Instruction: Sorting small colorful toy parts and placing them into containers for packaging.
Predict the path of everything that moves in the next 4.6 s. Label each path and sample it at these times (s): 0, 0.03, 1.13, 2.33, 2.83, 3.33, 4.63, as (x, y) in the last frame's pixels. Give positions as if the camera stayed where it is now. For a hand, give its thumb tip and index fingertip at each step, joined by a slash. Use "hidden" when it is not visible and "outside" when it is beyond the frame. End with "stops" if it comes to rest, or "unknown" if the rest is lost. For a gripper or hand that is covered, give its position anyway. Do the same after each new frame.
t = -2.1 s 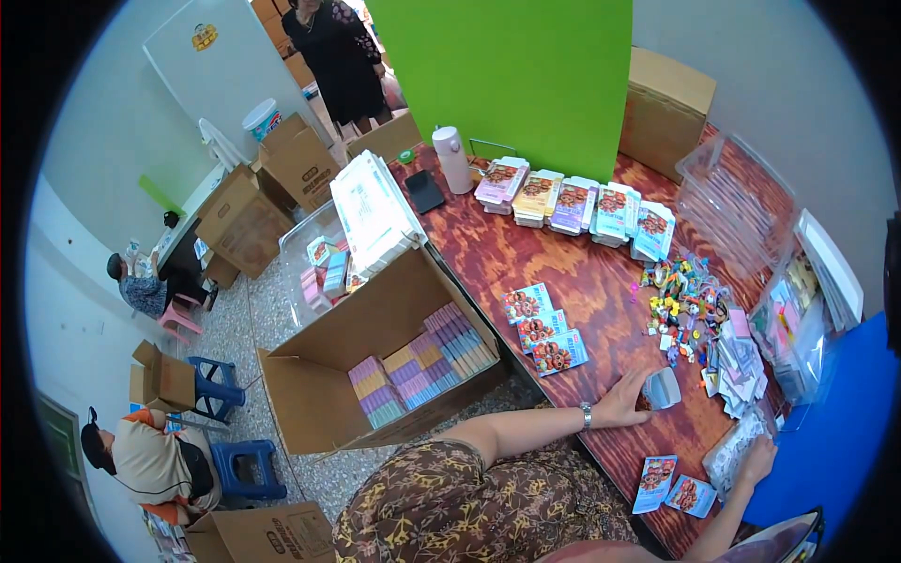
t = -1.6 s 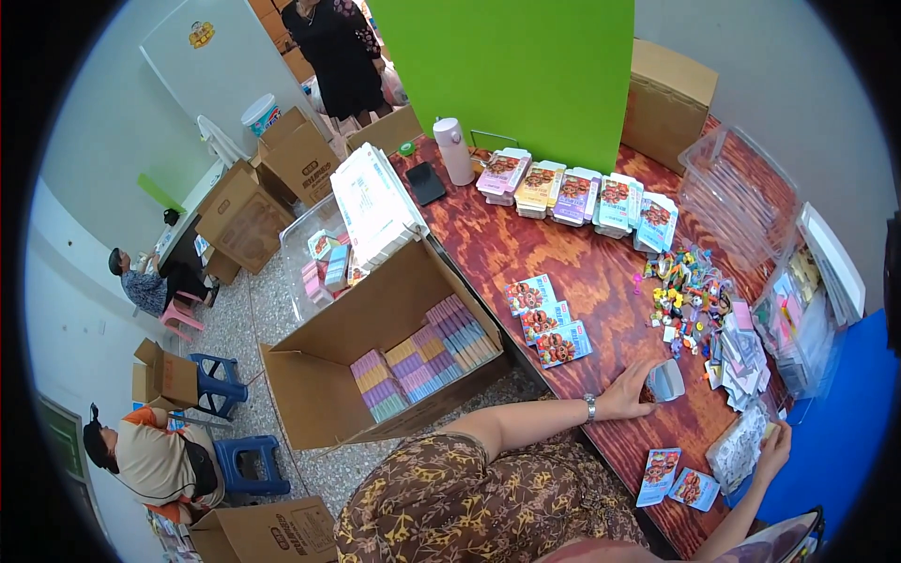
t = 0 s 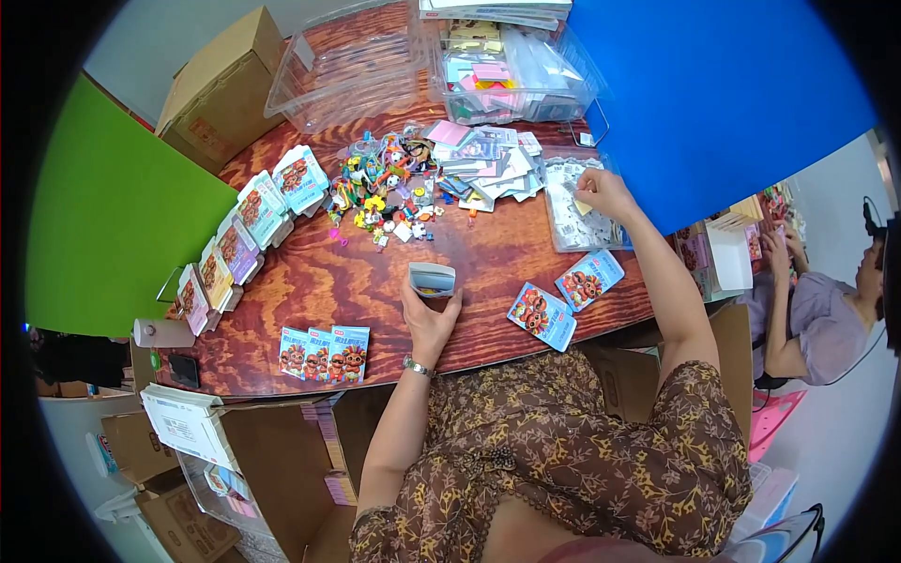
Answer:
small pale yellow-backed sticker: (580, 201) (579, 199) (563, 189) hidden hidden hidden hidden
left hand: (459, 293)/(416, 267) (459, 293)/(416, 267) (459, 288)/(419, 261) (463, 286)/(411, 259) (458, 296)/(413, 270) (437, 299)/(425, 286) (432, 292)/(416, 279)
right hand: (576, 197)/(582, 194) (575, 195)/(581, 192) (557, 190)/(569, 193) (462, 268)/(444, 255) (465, 284)/(455, 269) (466, 279)/(454, 271) (452, 281)/(438, 279)

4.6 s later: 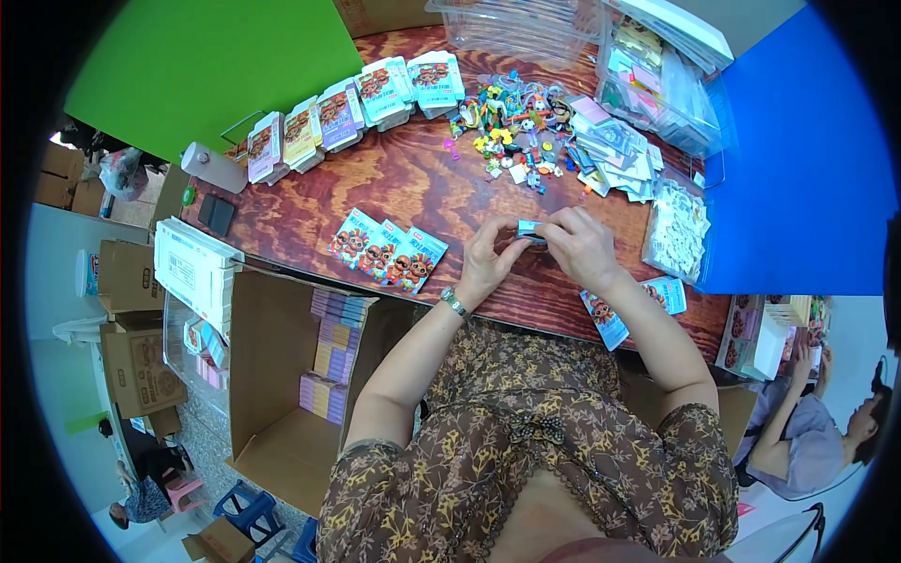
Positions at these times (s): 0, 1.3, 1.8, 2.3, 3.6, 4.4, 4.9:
light blue cartoon carton: (531, 232) (469, 251) (451, 261) stops
light blue cartoon carton: (605, 318) (607, 308) (577, 264) (544, 246) (539, 239) (535, 232) (536, 233)
silvery picture card: hidden hidden hidden (609, 180) (541, 233) hidden hidden
left hand: (523, 241)/(515, 222) (460, 236)/(463, 221) (552, 301)/(550, 241) (564, 265)/(540, 229) (552, 256)/(527, 217) (547, 255)/(516, 216) (547, 255)/(518, 218)
right hand: (552, 239)/(542, 231) (600, 299)/(589, 253) (582, 232)/(567, 230) (594, 197)/(596, 185) (571, 243)/(553, 226) (528, 133)/(529, 118) (540, 125)/(543, 113)

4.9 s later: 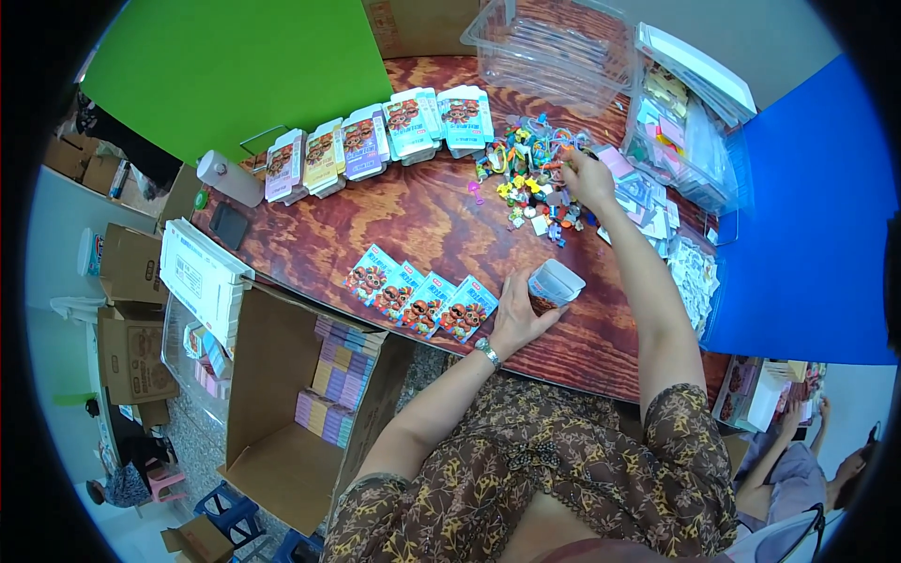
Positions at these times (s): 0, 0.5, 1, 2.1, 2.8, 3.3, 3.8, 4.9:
orange toy trinket: (567, 151) (566, 262) hidden hidden hidden hidden hidden hidden
right hand: (564, 171)/(568, 159) (574, 270)/(572, 259) (563, 288)/(557, 271) (702, 273)/(702, 264) (710, 275)/(711, 268) (680, 292)/(680, 287) (671, 274)/(680, 266) (675, 271)/(678, 261)

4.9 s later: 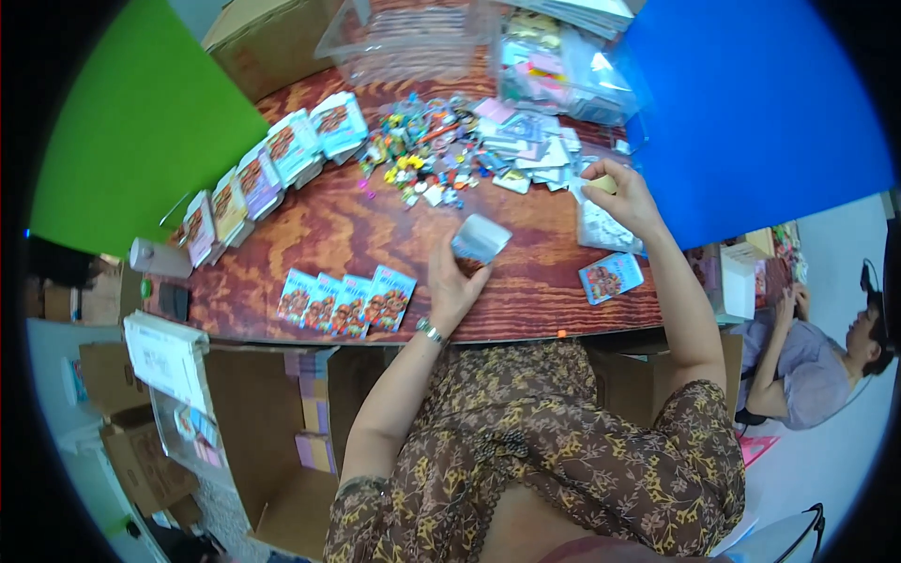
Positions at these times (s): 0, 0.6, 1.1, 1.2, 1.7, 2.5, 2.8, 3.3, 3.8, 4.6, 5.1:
light blue cartoon carton: (479, 243) (476, 247) (479, 249) (484, 254) (473, 250) (462, 258) (468, 262) (465, 259) (465, 261) (401, 282) (401, 282)
light blue cartoon carton: (611, 277) (611, 277) (611, 277) (611, 277) (611, 277) (611, 277) (611, 277) (611, 277) (611, 277) (522, 283) (463, 247)
left hand: (487, 265)/(456, 228) (495, 266)/(457, 226) (495, 273)/(458, 236) (492, 274)/(467, 243) (471, 266)/(467, 253) (463, 269)/(459, 254) (470, 270)/(459, 256) (466, 269)/(460, 253) (463, 272)/(464, 263) (462, 274)/(463, 258) (491, 270)/(457, 237)
right hand: (586, 191)/(586, 181) (489, 246)/(479, 226) (502, 262)/(496, 245) (510, 260)/(502, 245) (498, 244)/(491, 236) (483, 263)/(477, 255) (484, 263)/(479, 254) (487, 273)/(472, 263) (499, 274)/(477, 255) (549, 311)/(519, 288) (593, 191)/(588, 178)

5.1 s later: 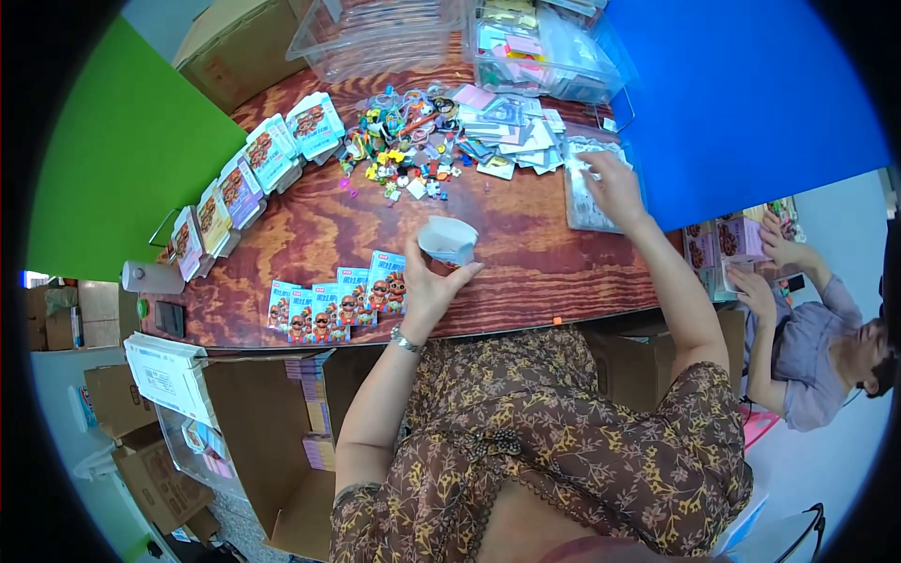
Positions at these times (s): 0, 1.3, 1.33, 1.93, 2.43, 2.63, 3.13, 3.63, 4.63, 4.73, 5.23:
light blue cartoon carton: (448, 242) (463, 234) (463, 234) (464, 236) (466, 236) (462, 246) (457, 245) (464, 245) (451, 233) (451, 234) (459, 239)
dark card with gold picture: hidden (522, 142) (522, 142) (523, 104) (466, 234) (458, 243) (461, 245) (466, 244) (456, 226) (456, 228) (460, 242)
right hand: (580, 174)/(574, 160) (554, 143)/(550, 139) (555, 139)/(551, 134) (552, 113)/(552, 106) (508, 226)/(490, 218) (490, 249)/(469, 238) (540, 133)/(534, 124) (431, 161)/(430, 140) (468, 207)/(467, 199) (470, 222)/(468, 214) (513, 217)/(505, 195)

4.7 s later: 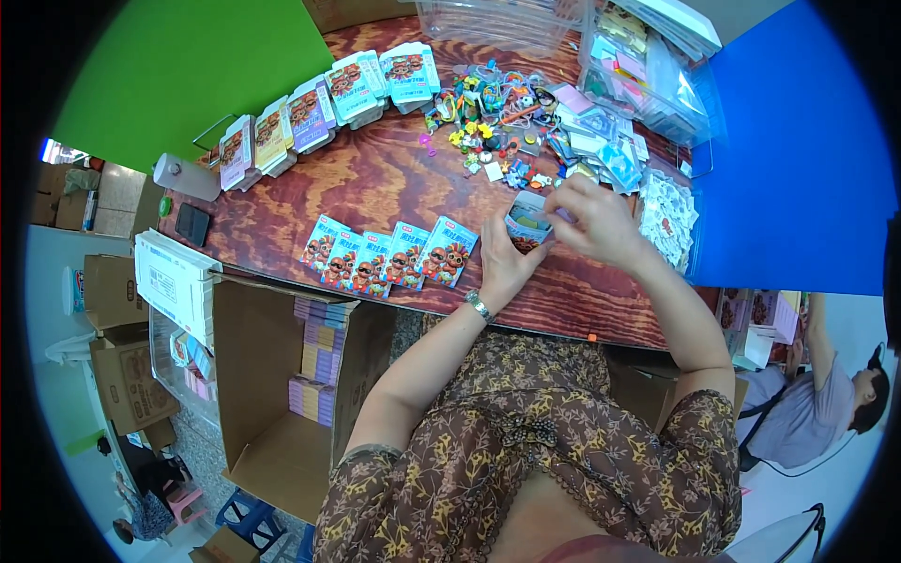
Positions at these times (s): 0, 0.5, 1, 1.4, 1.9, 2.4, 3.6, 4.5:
dark card with gold picture: (528, 218) (527, 233) (521, 237) (523, 236) (522, 236) (526, 231) (532, 232) hidden
left hand: (548, 244)/(513, 207) (544, 256)/(514, 211) (541, 259)/(508, 214) (539, 256)/(509, 215) (541, 258)/(509, 214) (541, 255)/(510, 212) (545, 257)/(512, 208) (547, 263)/(513, 218)
right hand: (553, 219)/(553, 210) (591, 228)/(592, 204) (668, 228)/(680, 225) (646, 223)/(660, 215) (640, 221)/(653, 222) (666, 207)/(670, 211) (549, 254)/(547, 228) (544, 246)/(545, 238)

